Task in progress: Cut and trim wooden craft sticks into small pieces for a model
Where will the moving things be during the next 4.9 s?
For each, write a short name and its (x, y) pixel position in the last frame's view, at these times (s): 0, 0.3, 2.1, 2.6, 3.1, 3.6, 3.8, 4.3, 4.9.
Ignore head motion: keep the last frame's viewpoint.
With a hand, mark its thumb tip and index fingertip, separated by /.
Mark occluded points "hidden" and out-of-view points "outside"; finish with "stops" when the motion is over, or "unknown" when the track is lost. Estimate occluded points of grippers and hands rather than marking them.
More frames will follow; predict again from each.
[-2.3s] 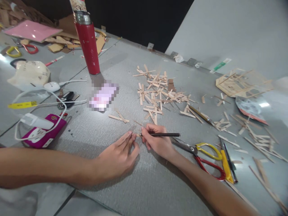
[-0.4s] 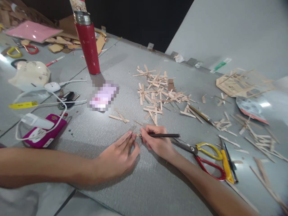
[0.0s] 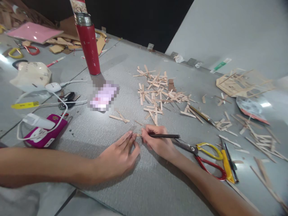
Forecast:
short wooden craft stick: (139, 136) (139, 135) (145, 136) (140, 141) (143, 139) (143, 139) (143, 139) (143, 139) (143, 143)
yellow and black utility knife: (228, 162) (228, 162) (228, 162) (228, 162) (204, 156) (173, 147) (161, 147) (162, 143) (157, 148)
left hand: (132, 156)/(135, 144) (133, 157)/(136, 144) (132, 135)/(136, 139) (131, 135)/(130, 141) (134, 131)/(135, 136) (131, 150)/(133, 140) (130, 144)/(134, 133) (135, 149)/(134, 134) (130, 147)/(136, 134)
right hand: (141, 130)/(148, 143) (141, 128)/(148, 140) (213, 160)/(193, 146) (256, 167)/(232, 155) unknown

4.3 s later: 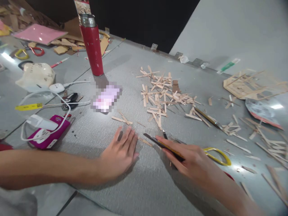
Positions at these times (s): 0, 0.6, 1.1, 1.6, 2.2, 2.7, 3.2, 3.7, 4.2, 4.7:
yellow and black utility knife: (167, 149) (162, 153) (162, 153) (162, 152) (167, 156) (164, 155) (161, 155) (161, 153) (162, 155) (166, 158)
left hand: (138, 152)/(137, 137) (133, 150)/(139, 136) (136, 149)/(139, 136) (135, 151)/(139, 136) (134, 151)/(139, 136) (137, 150)/(138, 135) (135, 150)/(139, 136) (136, 151)/(140, 136) (132, 150)/(138, 136) (130, 150)/(138, 136)
right hand: (165, 150)/(154, 136) (164, 156)/(149, 143) (172, 160)/(149, 144) (175, 159)/(147, 143) (177, 161)/(148, 143) (162, 152)/(148, 136) (167, 156)/(146, 142) (176, 159)/(146, 142) (177, 160)/(146, 143) (172, 157)/(147, 141)

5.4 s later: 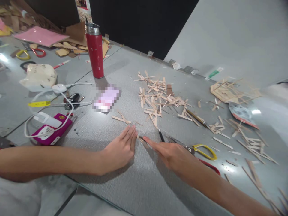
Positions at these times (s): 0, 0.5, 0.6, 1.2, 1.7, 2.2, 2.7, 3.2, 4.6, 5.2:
yellow and black utility knife: (156, 148) (156, 148) (156, 148) (157, 148) (154, 143) (156, 146) (157, 146) (157, 146) hidden (157, 147)
right hand: (167, 153)/(143, 139) (166, 152)/(143, 140) (166, 153)/(142, 140) (166, 153)/(143, 140) (166, 147)/(144, 141) (168, 152)/(143, 139) (171, 155)/(144, 140) (160, 147)/(143, 137) unknown

